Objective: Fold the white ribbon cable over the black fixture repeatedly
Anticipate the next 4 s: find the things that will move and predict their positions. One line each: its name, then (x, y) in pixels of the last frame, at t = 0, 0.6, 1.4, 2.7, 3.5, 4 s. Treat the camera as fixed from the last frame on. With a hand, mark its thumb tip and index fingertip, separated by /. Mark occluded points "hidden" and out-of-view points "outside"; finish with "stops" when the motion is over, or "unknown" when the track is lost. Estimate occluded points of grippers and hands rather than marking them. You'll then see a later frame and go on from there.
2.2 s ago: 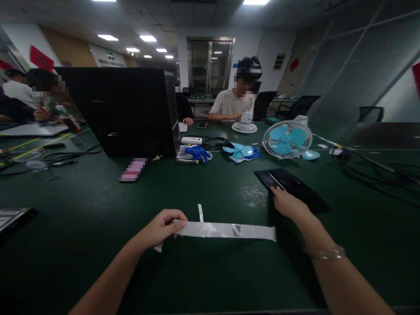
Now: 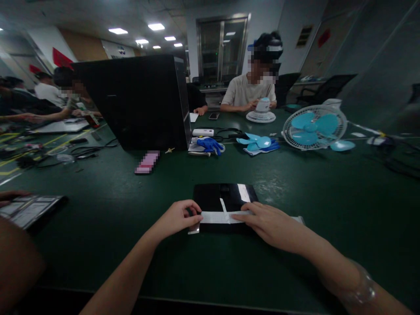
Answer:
white flat ribbon cable: (241, 217) (240, 219) (242, 219) (334, 198) (344, 199) (346, 194)
glossy black plastic fixture: (226, 207) (226, 207) (226, 207) (331, 185) (341, 185) (341, 185)
left hand: (202, 217)/(201, 214) (202, 221)/(202, 213) (194, 199)/(196, 202) stops
right hand: (250, 222)/(232, 217) (240, 228)/(226, 215) (246, 235)/(233, 197) (313, 188)/(331, 188) (334, 198)/(340, 192) (343, 193)/(345, 187)

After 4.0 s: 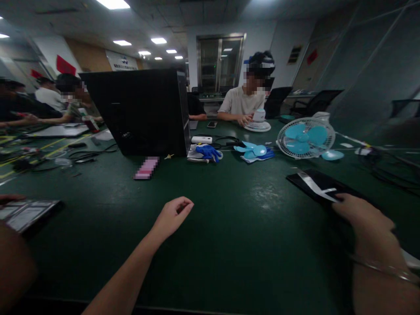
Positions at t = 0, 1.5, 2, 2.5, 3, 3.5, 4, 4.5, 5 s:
white flat ribbon cable: (337, 201) (237, 234) (236, 239) (233, 241) (232, 239) (230, 222) (232, 217) stops
glossy black plastic fixture: (331, 194) (331, 194) (283, 198) (231, 203) (221, 210) stops
left hand: (192, 205)/(193, 206) (201, 227)/(202, 228) (201, 232)/(201, 232) (199, 231)/(198, 232) (199, 227)/(198, 229) (198, 214)/(198, 220) (198, 213)/(196, 216) (198, 217)/(196, 214) (199, 220)/(197, 217)
right hand: (334, 200)/(336, 195) (300, 186)/(315, 188) unknown

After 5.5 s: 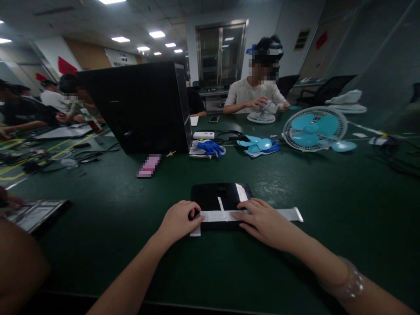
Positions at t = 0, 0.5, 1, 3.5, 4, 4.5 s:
white flat ribbon cable: (238, 215) (237, 215) (238, 216) (348, 198) hidden hidden
left hand: (202, 217)/(200, 215) (202, 214)/(198, 212) (194, 200)/(193, 203) (190, 200)/(191, 201) stops
right hand: (243, 224)/(231, 215) (236, 237)/(221, 213) (234, 247)/(220, 214) (329, 194)/(340, 191) unknown

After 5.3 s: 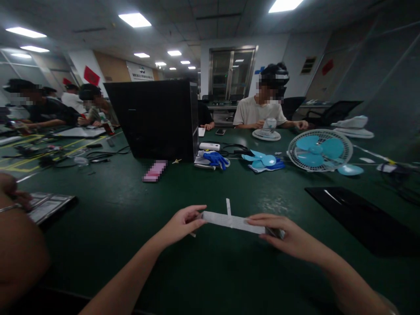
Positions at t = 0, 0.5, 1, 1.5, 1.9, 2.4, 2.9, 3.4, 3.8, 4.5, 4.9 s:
white flat ribbon cable: (244, 224) (233, 224) (234, 238) (230, 251) (230, 251) (230, 231) (237, 237) stops
glossy black plastic fixture: (358, 216) (358, 216) (292, 211) (242, 207) (223, 222) stops
left hand: (202, 218)/(205, 206) (199, 211)/(200, 213) (197, 213)/(198, 215) (196, 213)/(194, 219) (197, 212)/(193, 219) (196, 210)/(194, 219) (199, 229)/(198, 231) (201, 231)/(194, 233) (200, 230)/(193, 232) (202, 226)/(195, 227) (189, 203)/(190, 212)
right hand: (263, 236)/(245, 221) (328, 206)/(342, 208) unknown

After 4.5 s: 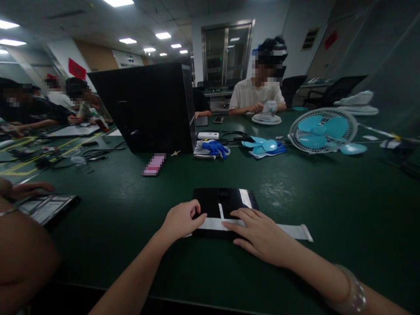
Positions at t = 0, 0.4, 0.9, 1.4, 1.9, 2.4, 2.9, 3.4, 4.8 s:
white flat ribbon cable: (238, 226) (238, 225) (240, 222) (288, 206) (329, 193) (328, 194) (301, 170) (240, 205) (232, 245)
glossy black plastic fixture: (225, 212) (225, 212) (228, 209) (279, 196) (338, 181) (338, 181) (338, 181) (338, 181) (235, 197)
left hand: (205, 215)/(199, 217) (191, 194)/(192, 203) (190, 193)/(192, 200) (191, 195)/(192, 200) (192, 196)/(193, 200) (192, 195)/(192, 200) (192, 195)/(192, 191) (204, 208)/(203, 189) (196, 200)/(199, 200)
right hand: (236, 240)/(223, 222) (249, 244)/(232, 207) (255, 237)/(244, 198) unknown

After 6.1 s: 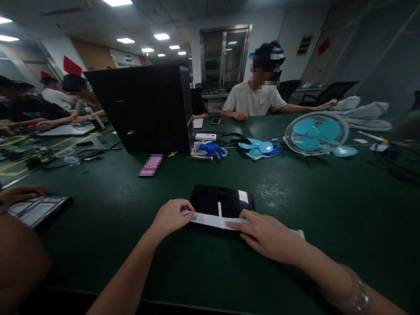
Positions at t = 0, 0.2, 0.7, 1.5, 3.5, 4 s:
glossy black plastic fixture: (222, 208) (222, 208) (222, 208) (221, 208) hidden (322, 184)
left hand: (192, 213)/(193, 214) (192, 212)/(193, 214) (193, 214)/(194, 214) (181, 191)/(188, 197) (186, 194)/(188, 199) (188, 194)/(189, 200)
right hand: (244, 235)/(227, 222) (240, 248)/(226, 224) (229, 250)/(218, 218) (236, 239)/(227, 204) unknown

